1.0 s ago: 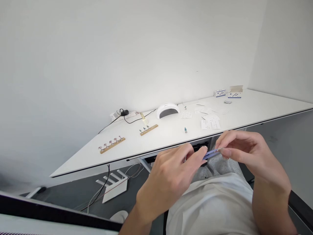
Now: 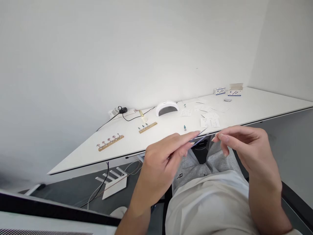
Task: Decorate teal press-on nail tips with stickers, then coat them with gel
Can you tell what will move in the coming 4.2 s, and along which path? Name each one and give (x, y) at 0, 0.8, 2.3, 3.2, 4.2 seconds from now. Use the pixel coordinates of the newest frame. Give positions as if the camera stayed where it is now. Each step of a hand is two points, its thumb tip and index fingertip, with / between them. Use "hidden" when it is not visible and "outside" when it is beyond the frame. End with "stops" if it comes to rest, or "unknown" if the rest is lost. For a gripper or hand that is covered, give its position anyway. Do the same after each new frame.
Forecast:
purple tweezers: (196, 139) (207, 149) (197, 133) (203, 137) (174, 110)
left hand: (188, 143)/(201, 135) (202, 150)/(211, 139) (194, 136)/(202, 130) (199, 139)/(207, 139) (174, 110)/(178, 111)
right hand: (219, 136)/(218, 138) (221, 138)/(223, 139) (216, 129)/(214, 130) (215, 134)/(214, 135) (230, 91)/(232, 92)

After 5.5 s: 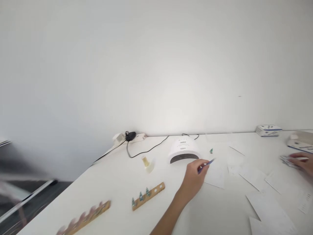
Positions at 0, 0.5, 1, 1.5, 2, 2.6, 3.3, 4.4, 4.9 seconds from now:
purple tweezers: (205, 165) (202, 162) (203, 164) (208, 169) (211, 173) (215, 178) (217, 183) (219, 185) (215, 182)
small white alcohol wipe: hidden hidden (287, 159) (288, 159) (299, 150) (229, 179) (230, 180) (231, 181) (243, 165)
left hand: (207, 164)/(211, 164) (207, 163)/(204, 163) (207, 164)/(206, 164) (212, 170)/(212, 168) (214, 173)/(214, 172) (217, 178)/(219, 179) (219, 183)/(220, 186) (220, 184)/(221, 189) (217, 181)/(218, 185)
right hand: (282, 155)/(291, 158) (289, 155)/(290, 156) (290, 158)/(293, 162) (290, 159)/(296, 163) (293, 151)/(299, 155) (230, 176)/(229, 172) (231, 178)/(231, 178) (232, 182)/(230, 182) (242, 166)/(244, 166)

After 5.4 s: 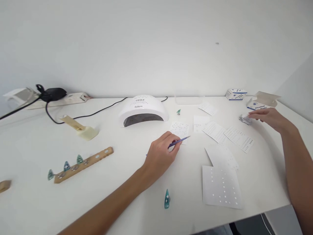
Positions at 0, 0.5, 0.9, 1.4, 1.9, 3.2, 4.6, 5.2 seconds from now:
purple tweezers: (176, 142) (176, 142) (177, 137) (173, 135) (173, 135) (177, 141) (180, 146) (180, 146)
white sheet of shiny nail stickers: (221, 187) (221, 187) (221, 187) (220, 189) (203, 166) (201, 141) stops
left hand: (178, 140)/(179, 145) (178, 140)/(179, 145) (179, 137)/(180, 141) (178, 135)/(177, 138) (179, 135)/(177, 138) (181, 141)/(180, 144) (180, 145)/(180, 151) (180, 146)/(180, 151)
right hand: (249, 116)/(248, 117) (257, 118)/(251, 116) (221, 122)/(218, 123) (218, 192)/(197, 168) (195, 157)/(198, 150) (195, 139)/(196, 139) (194, 140)/(197, 140) (195, 140)/(198, 141)

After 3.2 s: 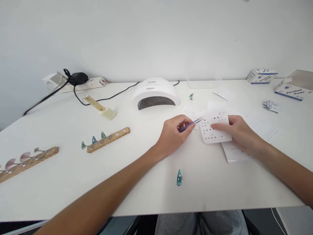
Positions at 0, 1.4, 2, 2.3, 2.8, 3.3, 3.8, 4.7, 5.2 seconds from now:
purple tweezers: (189, 125) (192, 130) (192, 131) (192, 131) (193, 131) (193, 131) (193, 130) stops
left hand: (193, 125)/(192, 128) (192, 130)/(192, 135) (192, 130)/(193, 135) (192, 131)/(192, 136) (193, 131)/(192, 137) (193, 131)/(192, 137) (193, 131)/(192, 136) (196, 128)/(195, 133) (196, 127)/(195, 133)
right hand: (209, 124)/(210, 124) (208, 125)/(211, 126) (208, 125)/(212, 127) (208, 125)/(212, 127) (209, 125)/(214, 128) (208, 127)/(213, 128) (208, 126)/(217, 129) (211, 122)/(223, 132) (212, 122)/(220, 131)

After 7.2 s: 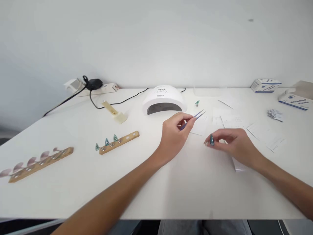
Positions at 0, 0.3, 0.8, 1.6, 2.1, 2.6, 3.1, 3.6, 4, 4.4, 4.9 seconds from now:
purple tweezers: (191, 121) (196, 129) (200, 134) (200, 134) (201, 133) (201, 133) (194, 112) (190, 122) stops
teal nail tip on a metal stand: (211, 140) (219, 123) (219, 125) (219, 126) (219, 127) (219, 126) (214, 130) (206, 142) stops
left hand: (194, 118)/(195, 123) (199, 128)/(199, 133) (204, 133)/(206, 136) (204, 133)/(206, 136) (204, 132)/(206, 136) (203, 132)/(204, 135) (194, 118)/(199, 118) (196, 112)/(190, 117) (198, 116)/(193, 121) stops
right hand: (206, 143)/(208, 145) (214, 127)/(215, 126) (214, 128)/(214, 127) (214, 128)/(213, 128) (214, 128)/(214, 128) (214, 128)/(214, 129) (210, 132)/(211, 133) (202, 150)/(204, 148) stops

